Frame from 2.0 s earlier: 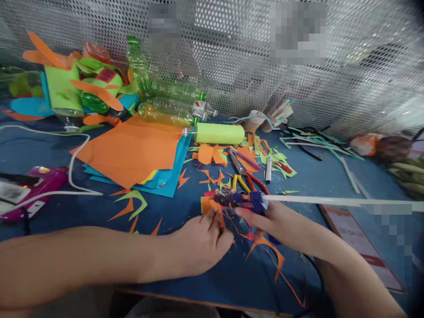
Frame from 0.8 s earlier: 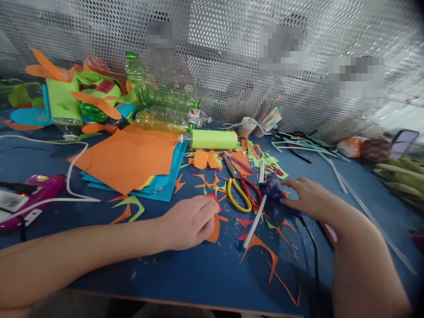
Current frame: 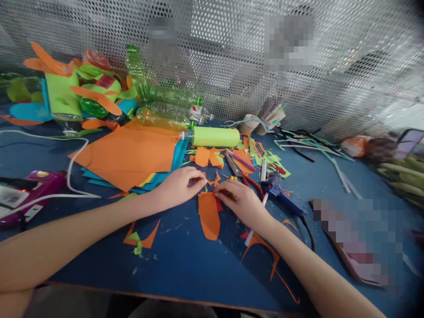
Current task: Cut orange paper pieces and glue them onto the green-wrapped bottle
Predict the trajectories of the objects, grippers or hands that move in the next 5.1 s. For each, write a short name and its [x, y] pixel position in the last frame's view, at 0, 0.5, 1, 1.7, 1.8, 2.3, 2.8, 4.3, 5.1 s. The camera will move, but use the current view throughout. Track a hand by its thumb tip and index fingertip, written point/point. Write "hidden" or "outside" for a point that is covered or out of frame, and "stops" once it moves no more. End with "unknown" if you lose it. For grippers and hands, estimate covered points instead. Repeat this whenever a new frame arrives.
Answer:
left hand: [206, 181]/[206, 184] [203, 187]/[201, 191] [205, 196]/[201, 197] [204, 197]/[202, 197] [203, 198]/[202, 197] [212, 213]/[209, 213] [222, 243]/[215, 217] [208, 197]/[206, 191] [205, 198]/[203, 204]

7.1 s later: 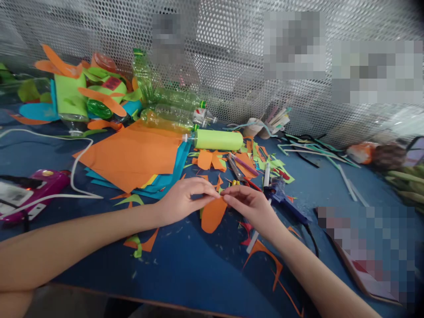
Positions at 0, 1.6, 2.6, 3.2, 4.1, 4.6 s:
rounded orange paper wing: [213, 214] [215, 236] [230, 234] [219, 224] [219, 226] [208, 225]
rounded orange paper wing: [205, 160] [207, 161] [205, 181] [187, 196] [182, 198] [182, 198]
green-paper-wrapped plastic bottle: [218, 140] [218, 140] [218, 140] [218, 140] [217, 137] [223, 179]
left hand: [213, 198]/[221, 200] [207, 152]/[209, 155] [210, 165]/[213, 165] [197, 185]/[203, 185] [201, 148]/[204, 126] [196, 191]/[203, 165]
right hand: [224, 197]/[221, 194] [223, 221]/[219, 213] [236, 208]/[231, 202] [227, 206]/[222, 205] [229, 205]/[220, 204] [224, 209]/[217, 203]

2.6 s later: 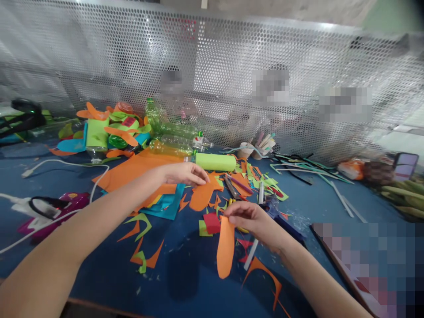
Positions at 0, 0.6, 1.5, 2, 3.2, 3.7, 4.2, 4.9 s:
blue hot glue gun: [278, 217] [278, 217] [278, 217] [278, 217] hidden hidden [232, 217] hidden
rounded orange paper wing: [226, 246] [217, 240] [218, 242] [207, 239] [205, 249] stops
rounded orange paper wing: [201, 196] [188, 210] [182, 212] stops
green-paper-wrapped plastic bottle: [214, 163] [214, 163] [213, 160] [217, 196] [209, 184] [205, 180] stops
left hand: [206, 184]/[209, 184] [196, 202]/[202, 203] [200, 170]/[202, 152] [195, 207]/[201, 185] [193, 204]/[194, 179] [192, 199]/[190, 177] stops
right hand: [228, 219]/[225, 215] [222, 220]/[218, 220] [224, 220]/[217, 219] [219, 222]/[213, 217] unknown

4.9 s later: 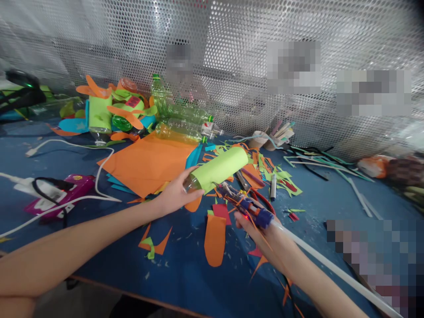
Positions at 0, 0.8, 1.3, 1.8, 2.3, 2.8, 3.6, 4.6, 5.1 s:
blue hot glue gun: hidden [251, 207] [271, 201] [287, 210] [291, 214] stops
rounded orange paper wing: [215, 240] [215, 240] [215, 240] [215, 240] [215, 240] [222, 225] [222, 222] [224, 216] [240, 208]
green-paper-wrapped plastic bottle: [218, 170] [218, 172] [219, 174] [221, 174] [227, 182] [231, 187] [233, 188] [233, 182] [227, 176]
left hand: [202, 192]/[199, 167] [204, 193]/[201, 168] [204, 193]/[202, 168] [205, 194]/[204, 167] [205, 201]/[205, 169] [206, 206]/[209, 174] [210, 212]/[215, 180] [214, 208]/[212, 177] [209, 193]/[211, 184]

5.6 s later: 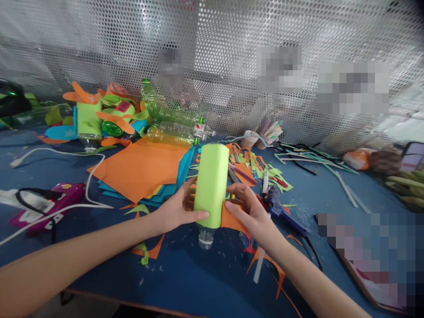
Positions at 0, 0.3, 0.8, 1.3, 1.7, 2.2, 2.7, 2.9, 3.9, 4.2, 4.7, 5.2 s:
blue hot glue gun: [280, 210] [280, 210] [280, 210] [280, 210] [280, 210] [279, 207] [278, 205] [279, 207] [264, 184] [237, 200] [240, 200] [241, 198]
rounded orange paper wing: [233, 218] [235, 220] [237, 210] [220, 170] hidden hidden hidden hidden hidden hidden hidden hidden
green-paper-wrapped plastic bottle: [211, 188] [210, 191] [207, 185] [189, 177] [203, 176] [208, 213] [207, 199] [206, 186] [192, 170] [193, 175] stops
left hand: [208, 214]/[204, 180] [208, 220]/[210, 186] [206, 210]/[205, 180] [193, 188]/[198, 175] [160, 157]/[185, 161] [200, 236]/[204, 200] [197, 218]/[201, 187] [196, 207]/[197, 176] [189, 182]/[182, 157] [190, 186]/[184, 162] stops
right hand: [228, 202]/[229, 193] [227, 204]/[229, 194] [249, 186]/[230, 185] [231, 198]/[225, 189] [246, 183]/[237, 185] [251, 193]/[248, 194] [275, 213]/[275, 199] [288, 222]/[280, 206] [253, 195]/[248, 188] [229, 213]/[227, 208] [231, 212]/[228, 204] unknown

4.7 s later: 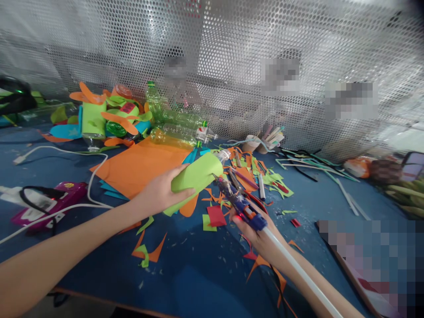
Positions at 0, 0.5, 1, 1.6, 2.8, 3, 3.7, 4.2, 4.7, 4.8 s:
blue hot glue gun: [242, 205] [244, 203] [246, 201] [237, 209] [277, 212] [284, 219] stops
rounded orange paper wing: [189, 205] [189, 205] [189, 205] [189, 205] [189, 205] [189, 205] [204, 227] [207, 235] [231, 219] [232, 220]
green-paper-wrapped plastic bottle: [196, 178] [197, 178] [197, 178] [196, 179] [193, 179] [193, 183] [200, 195] [199, 194] [206, 191] [206, 191]
left hand: [194, 190]/[188, 165] [193, 190]/[189, 166] [192, 190]/[188, 165] [195, 191]/[189, 166] [188, 185]/[185, 165] [189, 180]/[189, 170] [196, 185]/[201, 186] [194, 200]/[195, 176] [200, 207]/[198, 179] [200, 208]/[198, 179]

